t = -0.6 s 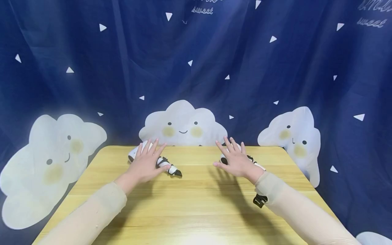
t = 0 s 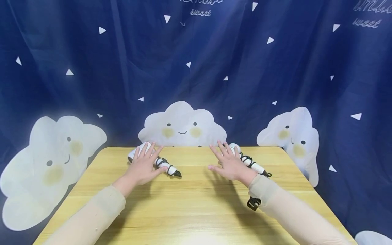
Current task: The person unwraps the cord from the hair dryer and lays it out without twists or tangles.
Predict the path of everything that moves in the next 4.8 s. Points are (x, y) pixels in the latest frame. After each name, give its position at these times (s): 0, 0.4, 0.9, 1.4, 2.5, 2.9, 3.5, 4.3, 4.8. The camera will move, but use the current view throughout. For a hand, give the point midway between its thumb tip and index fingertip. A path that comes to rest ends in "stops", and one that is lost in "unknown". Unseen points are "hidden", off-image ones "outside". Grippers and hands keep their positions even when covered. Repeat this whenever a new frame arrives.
right hand: (208, 156) (202, 161) (194, 164) (191, 165) (181, 167) (176, 169) (171, 173) (166, 175) (167, 175)

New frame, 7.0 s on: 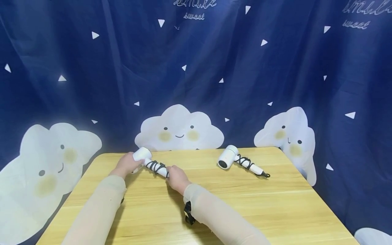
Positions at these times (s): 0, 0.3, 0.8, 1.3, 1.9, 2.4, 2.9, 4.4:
white hair dryer with black cord: (151, 165) (151, 166) (152, 166) (153, 167) (157, 168) (161, 170) (165, 170) (177, 173)
left hand: (138, 160) (137, 162) (138, 163) (138, 166) (142, 169) (146, 171) (150, 172) (164, 178)
right hand: (165, 178) (165, 178) (167, 179) (169, 178) (175, 177) (181, 175) (186, 174) (201, 174)

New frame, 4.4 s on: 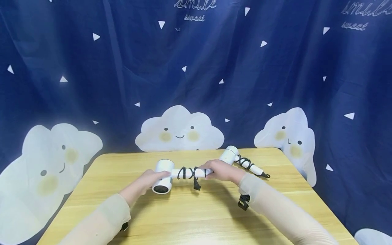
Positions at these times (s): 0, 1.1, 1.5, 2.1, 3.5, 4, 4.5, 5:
right hand: (201, 174) (205, 173) (204, 173) (201, 168) (196, 175) (198, 168) (196, 164) (197, 159)

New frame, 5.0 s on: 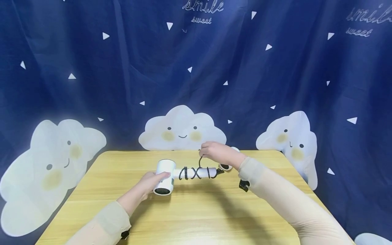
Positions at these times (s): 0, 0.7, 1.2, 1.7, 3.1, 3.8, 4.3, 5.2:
left hand: (166, 177) (165, 178) (164, 179) (163, 179) (158, 177) stops
right hand: (200, 158) (209, 160) (211, 166) (213, 172) (213, 178) (216, 166) (215, 158) (215, 152)

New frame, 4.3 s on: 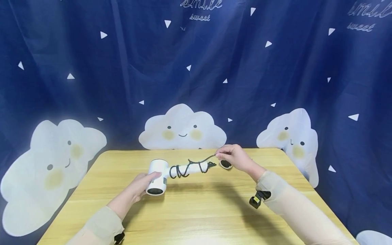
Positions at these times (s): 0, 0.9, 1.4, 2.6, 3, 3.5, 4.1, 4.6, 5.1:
right hand: (215, 156) (215, 151) (215, 157) (217, 178) (217, 182) (216, 178) (212, 167) (211, 157) (210, 151)

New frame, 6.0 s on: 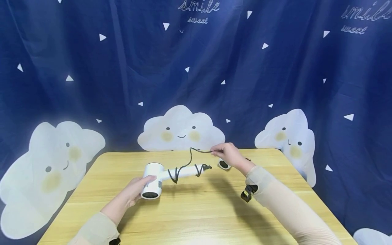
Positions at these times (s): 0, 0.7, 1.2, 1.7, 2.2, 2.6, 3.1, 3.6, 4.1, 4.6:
right hand: (209, 154) (210, 162) (212, 167) (213, 174) (214, 177) (214, 178) (216, 169) (216, 156) (215, 142) (213, 130)

